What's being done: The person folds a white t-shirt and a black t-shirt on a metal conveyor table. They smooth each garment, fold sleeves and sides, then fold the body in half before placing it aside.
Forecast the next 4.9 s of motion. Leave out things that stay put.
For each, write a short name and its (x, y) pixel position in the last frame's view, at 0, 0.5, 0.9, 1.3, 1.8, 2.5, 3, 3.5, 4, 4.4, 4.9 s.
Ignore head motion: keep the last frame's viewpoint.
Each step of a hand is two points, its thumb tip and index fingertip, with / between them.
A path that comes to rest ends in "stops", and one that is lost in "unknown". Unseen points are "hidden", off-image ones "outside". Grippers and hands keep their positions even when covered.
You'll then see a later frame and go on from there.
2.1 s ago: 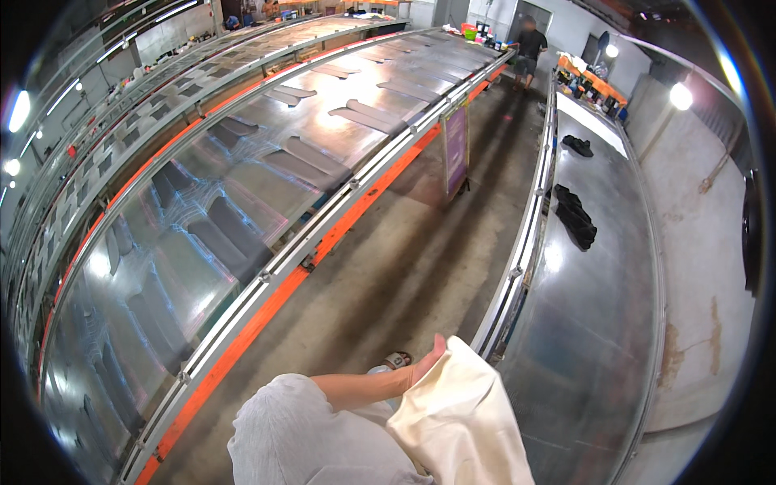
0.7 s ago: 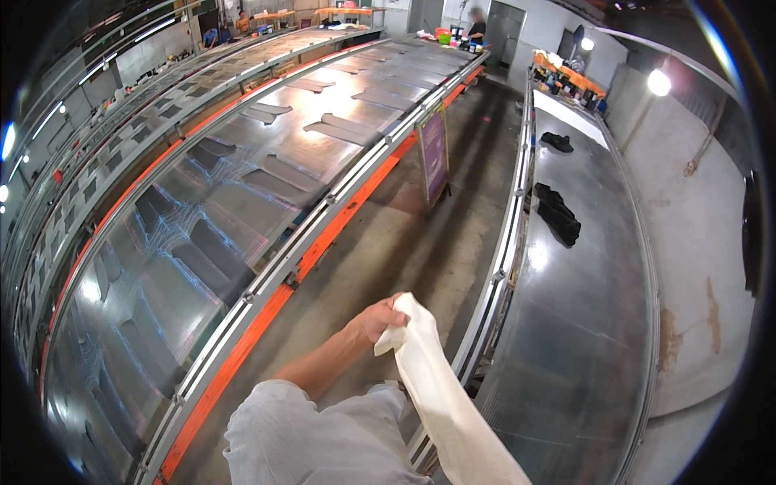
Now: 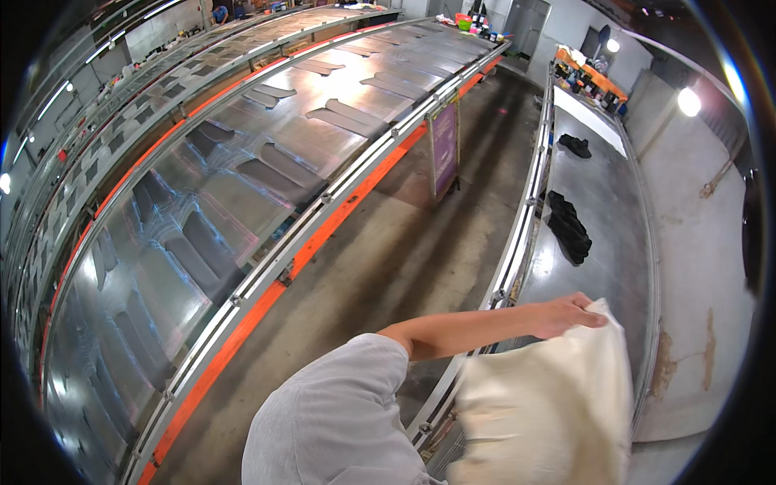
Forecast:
cream-white t-shirt panel: (548, 406) (524, 442) (487, 428) (493, 428) (484, 425) (478, 430) (505, 442) (508, 443) (509, 443) (506, 436) (490, 419)
left hand: (603, 318)/(604, 331) (504, 331)/(501, 333) (464, 348)/(463, 348) (468, 334)/(467, 334) (481, 318)/(481, 313) (487, 327)/(491, 326) (477, 447)/(478, 445) (482, 446)/(479, 446) (484, 446)/(479, 447) (483, 429)/(477, 431) (503, 424)/(500, 427)
right hand: (552, 476)/(555, 471) outside outside outside outside outside (476, 458)/(474, 460) (478, 454)/(480, 456) (477, 452)/(484, 453) (471, 432)/(472, 434) (514, 438)/(512, 434)

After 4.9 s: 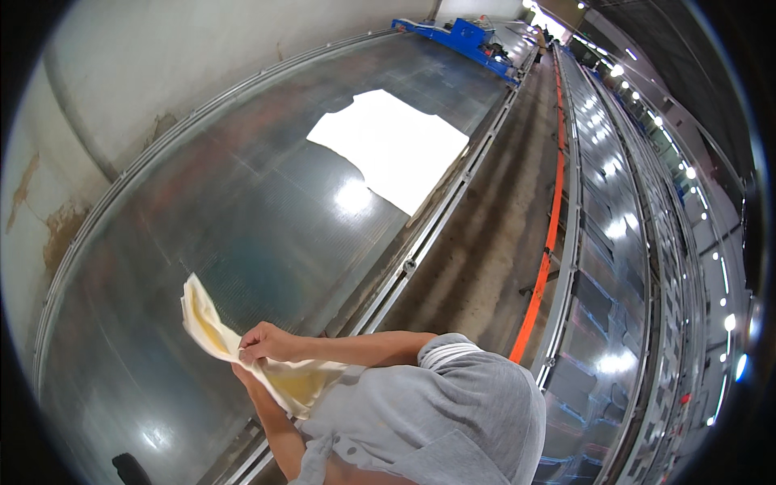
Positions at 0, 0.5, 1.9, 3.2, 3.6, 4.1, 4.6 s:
cream-white t-shirt panel: (261, 370) (271, 357) (285, 351) (276, 313) stops
left hand: (240, 343)/(242, 335) (217, 393)/(223, 374) (202, 365)/(213, 362) (213, 316)/(206, 320) (212, 309)/(207, 310) (200, 310)/(203, 313) (221, 327)/(217, 332)
right hand: (244, 358)/(245, 360) (252, 291)/(252, 290) (325, 263)/(328, 266) (331, 302)/(337, 299) (336, 303)/(338, 302) (337, 307)/(342, 303) (326, 311)/(334, 306)

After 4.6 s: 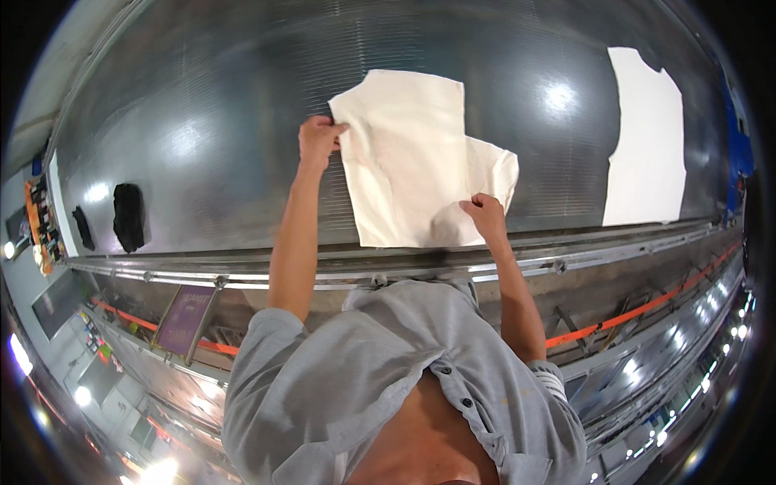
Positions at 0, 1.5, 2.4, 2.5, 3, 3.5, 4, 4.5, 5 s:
cream-white t-shirt panel: (415, 160) (441, 197) (447, 83) (445, 85) (442, 89) stops
left hand: (346, 124)/(335, 124) (379, 216)/(382, 216) (376, 46)/(380, 50) (376, 51)/(381, 55) (376, 70)/(379, 73) (376, 73)/(379, 76) (367, 74)/(360, 79) (401, 56)/(371, 29) (375, 36)/(354, 22)
right hand: (462, 206)/(472, 206) (506, 236)/(499, 225) (497, 59)/(493, 58) (501, 66)/(496, 65) (496, 82)/(492, 81) (495, 82)/(492, 85) (493, 88)/(489, 85) (489, 89)/(486, 83) (502, 89)/(498, 89)

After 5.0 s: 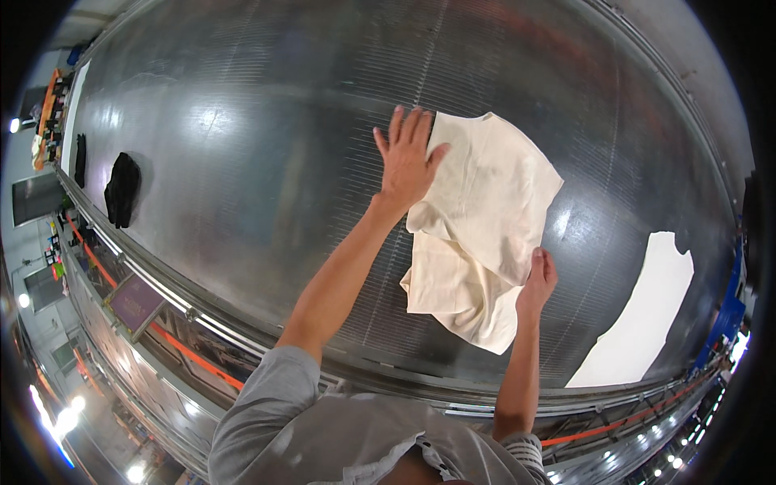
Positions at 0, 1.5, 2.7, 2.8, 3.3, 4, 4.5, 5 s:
cream-white t-shirt panel: (479, 228) (467, 252) (460, 270) (459, 271) (457, 258) (455, 245) (452, 249) (449, 271)
left hand: (443, 148)/(428, 119) (394, 327)/(399, 318) (376, 341)/(371, 339) (375, 342)/(370, 340) (373, 337)/(364, 332) (397, 364)/(394, 359) (471, 371)/(460, 369) (439, 358)/(423, 362)
right hand: (537, 252)/(533, 248) (496, 355)/(495, 345) (491, 355)/(488, 360) (491, 355)/(488, 361) (486, 353)/(492, 356) (540, 243)/(538, 245) (546, 161)/(544, 160) (494, 139)/(490, 120)

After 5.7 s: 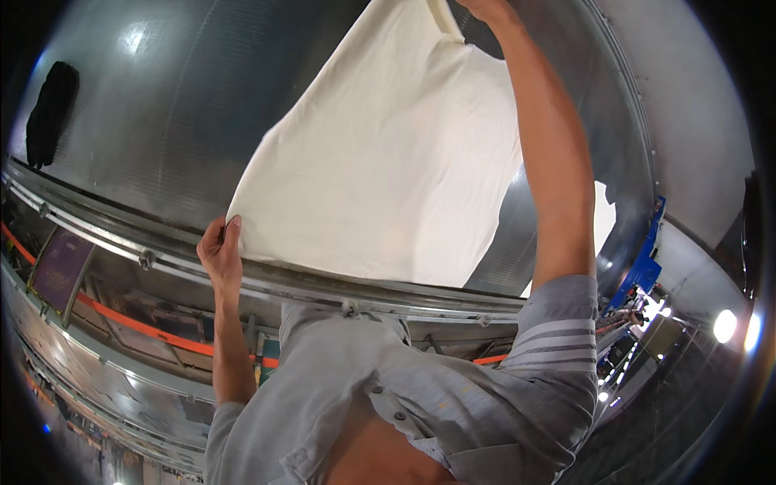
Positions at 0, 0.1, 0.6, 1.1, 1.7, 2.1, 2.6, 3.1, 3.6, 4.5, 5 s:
cream-white t-shirt panel: (388, 164) (384, 158) (387, 144) (401, 144) (383, 140) (381, 140) (381, 143) (382, 143) (382, 143) (397, 145) (414, 176)
left hand: (236, 220)/(238, 225) (233, 217)/(233, 223) (316, 202)/(315, 179) (416, 57)/(420, 24) (430, 107)/(442, 70) (430, 113)/(439, 74) (438, 112)/(447, 71) (454, 92)/(462, 53) (255, 132)/(233, 124) (228, 204)/(229, 190) (186, 200)/(174, 158)
right hand: outside outside outside (404, 88)/(406, 84) (456, 48)/(458, 44) (460, 48)/(462, 47) (463, 48)/(464, 50) (513, 94)/(516, 92) (479, 245)/(484, 246) (480, 268)/(481, 257) (541, 286)/(542, 274)

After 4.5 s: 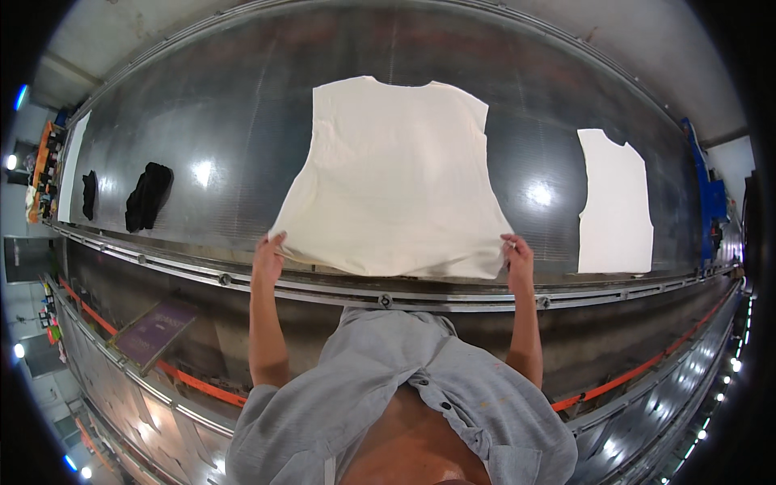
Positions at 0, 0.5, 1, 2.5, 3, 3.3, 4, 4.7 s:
cream-white t-shirt panel: (398, 179) (399, 180) (393, 194) (393, 182) (406, 175) (402, 181) (403, 176) (410, 163)
left hand: (283, 233)/(285, 228) (251, 208)/(244, 190) (288, 266)/(286, 250) (422, 180)/(417, 146) (469, 257)/(481, 226) (474, 247)/(492, 221) (428, 228)/(428, 197) (461, 176)/(453, 144)
right hand: (506, 246)/(503, 238) (545, 214)/(542, 205) (492, 274)/(492, 267) (499, 226)/(509, 218) (504, 228)/(511, 221) (490, 274)/(495, 274) (509, 194)/(510, 197) (489, 103)/(489, 105)

